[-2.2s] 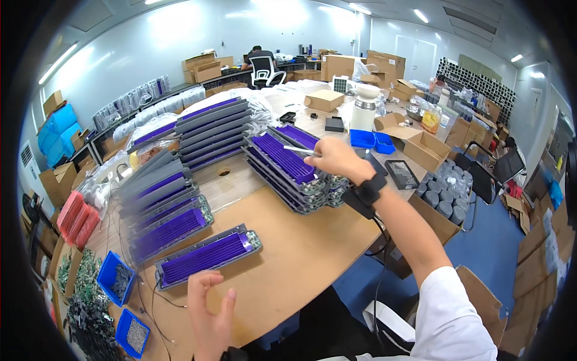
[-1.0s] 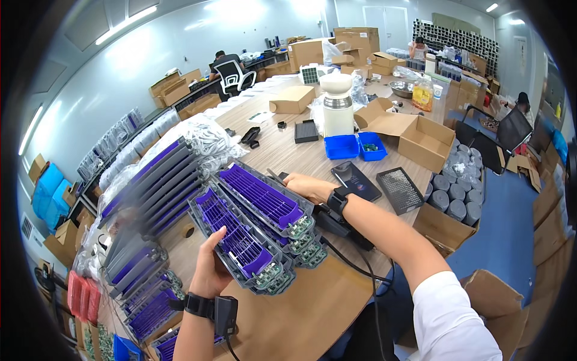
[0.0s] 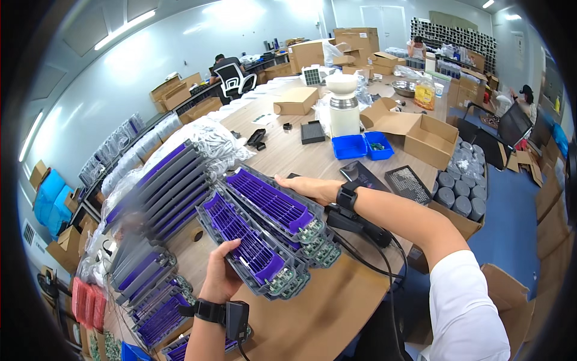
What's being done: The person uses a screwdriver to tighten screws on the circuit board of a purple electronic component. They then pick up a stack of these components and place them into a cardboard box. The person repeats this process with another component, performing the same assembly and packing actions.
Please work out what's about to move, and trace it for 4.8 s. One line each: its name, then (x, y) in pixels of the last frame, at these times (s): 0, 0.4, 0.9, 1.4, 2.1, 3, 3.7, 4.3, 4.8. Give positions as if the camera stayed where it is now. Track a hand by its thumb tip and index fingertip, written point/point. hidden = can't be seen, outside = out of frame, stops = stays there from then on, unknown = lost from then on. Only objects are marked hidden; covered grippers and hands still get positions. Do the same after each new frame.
stack of purple and gray components: (266, 230) (268, 232) (261, 242) (257, 246) (258, 241) (268, 242) (295, 284) (322, 331) (442, 327)
black corded electric screwdriver: (365, 228) (365, 228) (365, 228) (366, 222) (361, 218) (357, 211) (357, 211) (357, 211) hidden
left hand: (238, 241)/(249, 236) (232, 242)/(244, 238) (224, 247)/(235, 245) (218, 249)/(230, 247) (223, 247)/(234, 245) (233, 248)/(248, 249) (252, 292)/(272, 292) (275, 346)/(291, 339) (424, 350)/(426, 341)
right hand: (275, 180)/(272, 198) (272, 185)/(266, 205) (271, 191)/(264, 214) (333, 260)/(327, 243) (338, 239)/(321, 217) (283, 216)/(279, 233) (321, 275)/(318, 253) (369, 343)/(352, 294) (497, 336)/(480, 290)

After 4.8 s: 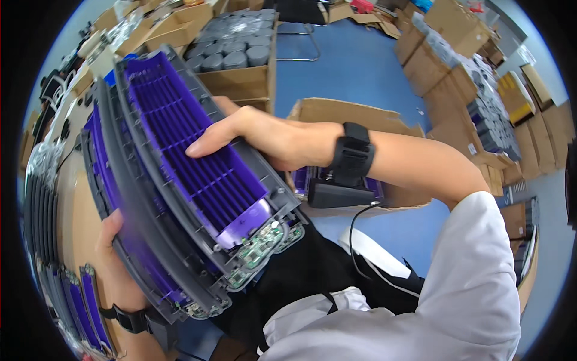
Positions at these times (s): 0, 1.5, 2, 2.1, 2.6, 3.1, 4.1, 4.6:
stack of purple and gray components: (180, 180) (375, 171) (375, 174) (373, 176) (360, 170) (358, 172) (357, 163) (347, 167)
left hand: (116, 210)/(141, 202) (374, 175)/(359, 178) (368, 181)/(358, 180) (364, 181)/(355, 180) (340, 186)/(331, 181) (341, 188)/(333, 182) (314, 140)/(314, 137) (171, 306)/(167, 301)
right hand: (193, 154)/(196, 117) (392, 181)/(388, 176) (393, 188)/(395, 179) (395, 191)/(396, 182) (389, 184)/(391, 174) (369, 199)/(369, 197) (331, 183)/(328, 179) (327, 188)/(321, 172)

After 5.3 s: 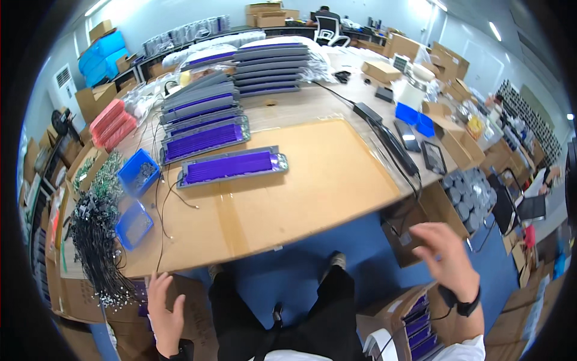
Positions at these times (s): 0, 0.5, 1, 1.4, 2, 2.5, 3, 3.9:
purple and gray component with circuit board: (231, 167) (231, 167) (231, 167) (231, 167) (231, 168) (255, 183) (255, 180) (258, 186)
left hand: (180, 301)/(169, 280) (192, 276)/(191, 262) (189, 273)/(194, 256) (193, 276)/(194, 254) (193, 232)/(197, 228) (216, 232)/(222, 230) (208, 228)/(215, 232) (229, 231)/(225, 221)
right hand: (420, 252)/(417, 230) (353, 224)/(346, 207) (350, 221)/(344, 204) (354, 223)/(344, 201) (278, 179)/(270, 175) (302, 190)/(296, 187) (375, 155)/(375, 156) (233, 217)/(231, 211)

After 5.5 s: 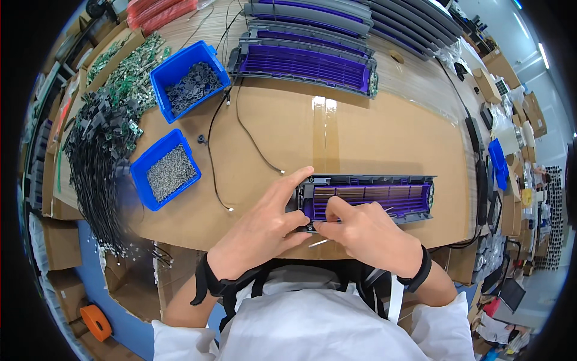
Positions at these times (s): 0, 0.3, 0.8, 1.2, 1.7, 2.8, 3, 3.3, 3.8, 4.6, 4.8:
purple and gray component with circuit board: (365, 199) (367, 199) (365, 198) (358, 205) (335, 199) (337, 202) (338, 199) (332, 186) (322, 179) (309, 177) (310, 177)
metal tweezers: (383, 212) (382, 209) (400, 210) (413, 210) (393, 214) hidden hidden hidden hidden (402, 220) (393, 220)
left hand: (305, 238)/(300, 225) (303, 236)/(300, 225) (304, 238)/(315, 226) (291, 240)/(304, 230) (288, 231)/(301, 217) (322, 241)/(340, 226) (323, 238)/(343, 223) (312, 219)/(333, 209) (333, 228)/(350, 213) (316, 223)/(335, 216) (326, 230)/(339, 219)
right hand: (335, 231)/(332, 229) (327, 232)/(331, 229) (360, 228)/(343, 221) (367, 231)/(351, 223) (340, 233)/(324, 217) (379, 237)/(367, 228) (381, 237)/(370, 228) (387, 230)/(374, 219) (380, 228)/(370, 217) (391, 225)/(392, 227) (380, 233)/(380, 239)

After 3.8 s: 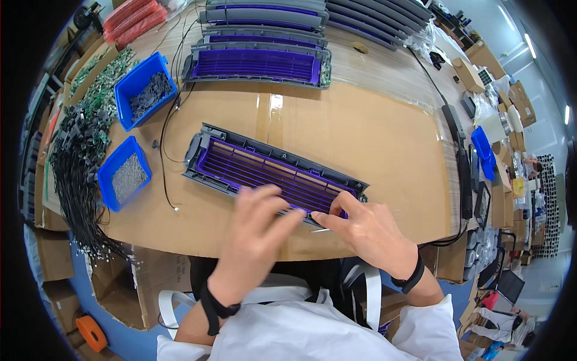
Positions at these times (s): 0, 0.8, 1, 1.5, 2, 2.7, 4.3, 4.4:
purple and gray component with circuit board: (273, 178) (259, 175) (260, 176) (258, 175) (258, 174) (254, 173) (260, 176) (260, 175)
metal tweezers: hidden (362, 218) (351, 218) (344, 219) (340, 216) (335, 216) hidden hidden
left hand: (279, 228)/(295, 211) (263, 223)/(281, 215) (274, 231)/(285, 218) (310, 243)/(312, 232) (315, 242)/(312, 232) (312, 241)/(314, 231) (313, 242)/(315, 226) (312, 242)/(315, 226)
right hand: (335, 227)/(323, 215) (350, 224)/(352, 225) (336, 233)/(338, 239) (329, 228)/(332, 222) (325, 222)/(325, 213) (329, 221)/(328, 214) (340, 238)/(331, 209) (342, 235)/(336, 207)

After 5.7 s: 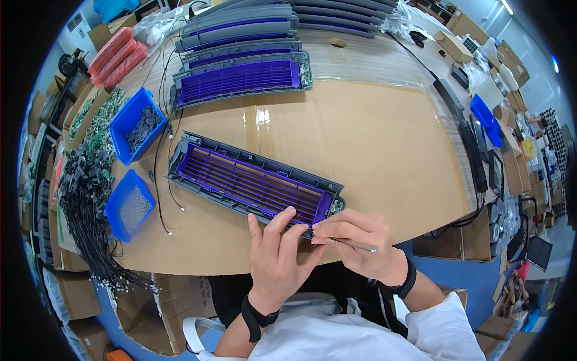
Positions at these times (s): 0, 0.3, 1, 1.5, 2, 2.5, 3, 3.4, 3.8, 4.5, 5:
purple and gray component with circuit board: (255, 184) (255, 186) (257, 185) (257, 186) (256, 187) (248, 190) (249, 194) (404, 151) (410, 109) (409, 97) (409, 97)
pair of purple and gray components: (241, 76) (241, 76) (241, 76) (241, 76) (241, 76) (241, 76) (241, 76) (241, 76) (241, 76) (247, 78) (272, 126)
metal tweezers: (352, 243) (374, 223) (357, 206) (384, 204) (335, 226) (307, 209) (284, 190) (436, 172) hidden hidden (315, 102)
left hand: (318, 243)/(303, 225) (319, 242)/(306, 230) (318, 242)/(311, 235) (318, 242)/(313, 232) (317, 241)/(314, 231) (317, 246)/(305, 218) (261, 257)/(249, 238) (229, 254)/(221, 242) (236, 240)/(230, 231) (242, 241)/(233, 232) (237, 244)/(230, 237)
right hand: (325, 237)/(321, 230) (338, 227)/(336, 223) (333, 221)/(333, 219) (344, 221)/(349, 217) (344, 226)/(340, 220) (326, 219)/(331, 217) (314, 195)/(321, 181) (435, 186)/(445, 185) (384, 91)/(388, 70) (271, 80)/(280, 60) (316, 122)/(317, 105)

